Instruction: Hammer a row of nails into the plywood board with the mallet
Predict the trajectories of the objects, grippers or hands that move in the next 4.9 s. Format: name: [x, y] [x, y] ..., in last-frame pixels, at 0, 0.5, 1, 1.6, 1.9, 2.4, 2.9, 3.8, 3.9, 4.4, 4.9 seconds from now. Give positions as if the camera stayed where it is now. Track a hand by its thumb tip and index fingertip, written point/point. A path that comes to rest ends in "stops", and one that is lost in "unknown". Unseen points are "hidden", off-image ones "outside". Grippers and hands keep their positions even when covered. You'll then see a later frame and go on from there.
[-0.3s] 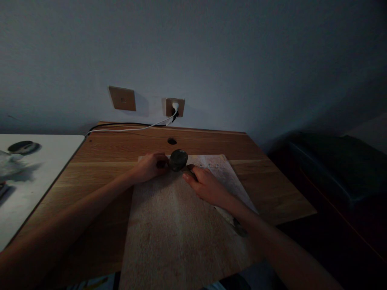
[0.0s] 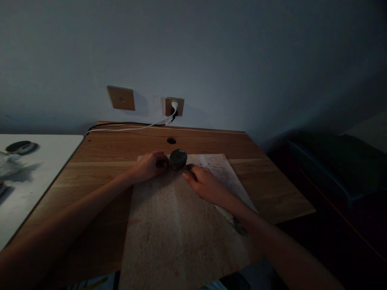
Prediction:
rubber mallet with white handle: [201, 185] [201, 185] [240, 191] [250, 202] [248, 200] [222, 193] [196, 185] [191, 185] [191, 185] [196, 190] [227, 211]
small metal nail: [216, 187] [216, 187] [216, 187] [190, 173] [178, 166] [161, 165] [161, 169] [157, 168] [157, 167] [159, 168] [161, 168]
left hand: [166, 168]/[168, 166] [165, 168]/[168, 167] [172, 168]/[170, 169] [215, 188]/[214, 190] [175, 168]/[174, 167] [160, 166]/[160, 165] [158, 173]/[160, 167] [157, 170]/[158, 168] [158, 170]/[158, 169] [158, 169]/[159, 168] [160, 168]/[159, 161]
right hand: [183, 174]/[186, 179] [183, 175]/[184, 178] [223, 179]/[227, 186] [235, 187]/[234, 193] [235, 187]/[234, 194] [207, 183]/[207, 187] [179, 174]/[180, 179] [173, 177]/[175, 180] [173, 176]/[174, 180] [178, 175]/[179, 178] [232, 185]/[227, 188]

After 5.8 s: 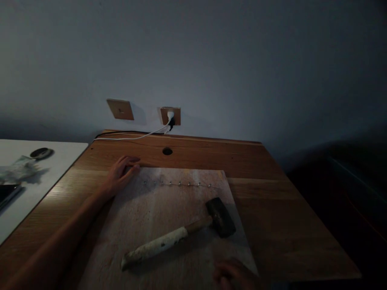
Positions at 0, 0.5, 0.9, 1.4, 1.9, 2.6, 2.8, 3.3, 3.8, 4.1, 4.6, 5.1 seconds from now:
plywood board: [172, 234] [172, 234] [172, 234] [173, 233] [172, 230] [174, 229] [178, 230] [223, 225] [251, 214] stops
left hand: [140, 166]/[140, 162] [140, 166]/[142, 164] [142, 168]/[143, 164] [142, 169]/[144, 164] [143, 169]/[144, 165] [147, 174]/[150, 167] [148, 174]/[152, 165] [191, 174]/[188, 162] [240, 178]/[237, 161] [240, 186]/[242, 167] [237, 186]/[232, 162] [235, 176]/[228, 167]

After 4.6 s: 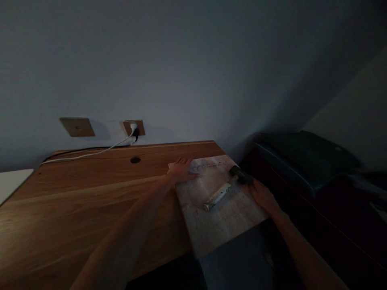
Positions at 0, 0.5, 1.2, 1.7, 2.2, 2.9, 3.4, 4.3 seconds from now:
left hand: [198, 175]/[193, 158] [196, 167]/[190, 163] [194, 171]/[191, 163] stops

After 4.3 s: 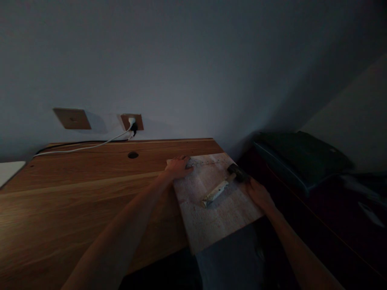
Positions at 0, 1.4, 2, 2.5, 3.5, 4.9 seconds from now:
plywood board: [214, 194] [208, 198] [205, 199] [201, 201] [186, 208] [158, 228]
left hand: [192, 168]/[189, 160] [185, 170]/[184, 161] [182, 171]/[182, 161] [178, 170]/[178, 161] [163, 174]/[164, 165] [135, 187]/[138, 174]
right hand: [247, 182]/[244, 176] [243, 184]/[240, 179] [241, 185]/[237, 181] [239, 187]/[235, 184] [228, 191]/[225, 183] [212, 206]/[209, 195]

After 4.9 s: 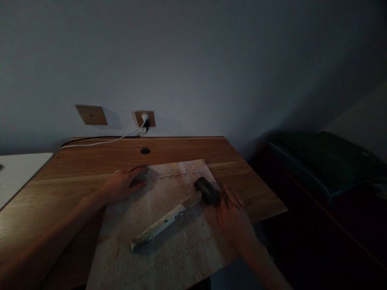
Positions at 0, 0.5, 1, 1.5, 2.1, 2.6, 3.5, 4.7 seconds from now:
plywood board: [166, 221] [148, 224] [144, 225] [148, 223] stops
left hand: [146, 181]/[148, 169] [130, 180]/[135, 168] [123, 180]/[125, 168] [123, 178]/[125, 172] [118, 181]/[126, 174] [113, 181]/[124, 174] [122, 178]/[124, 178] [129, 177]/[135, 177]
right hand: [220, 205]/[217, 194] [206, 206]/[203, 194] [192, 172]/[189, 165] [169, 159]/[173, 162] [167, 167]/[171, 167] [168, 169]/[169, 166] [166, 172]/[165, 170] [154, 174]/[155, 176]

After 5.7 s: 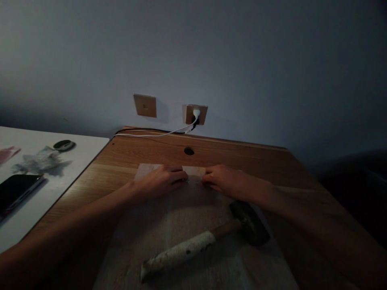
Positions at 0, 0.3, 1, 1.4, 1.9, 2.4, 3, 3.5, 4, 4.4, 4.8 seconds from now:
bunch of small metal nails: hidden hidden hidden hidden hidden hidden [193, 195] [194, 201] [195, 207] [196, 213] [196, 213]
left hand: [185, 181]/[185, 183] [180, 180]/[182, 184] [184, 177]/[188, 180] [181, 183]/[187, 184] [186, 186]/[192, 182] [191, 184]/[188, 183] [194, 204]/[196, 179] [206, 216]/[221, 214] [201, 221]/[217, 216] [174, 249]/[180, 220] [102, 260]/[110, 234]
right hand: [209, 185]/[208, 191] [211, 184]/[207, 193] [209, 182]/[205, 188] [214, 187]/[204, 193] [207, 184]/[201, 187] [201, 181]/[195, 185] [204, 199]/[193, 186] [219, 242]/[202, 234] [221, 222]/[207, 220] [254, 229]/[245, 208] [227, 228]/[222, 206]

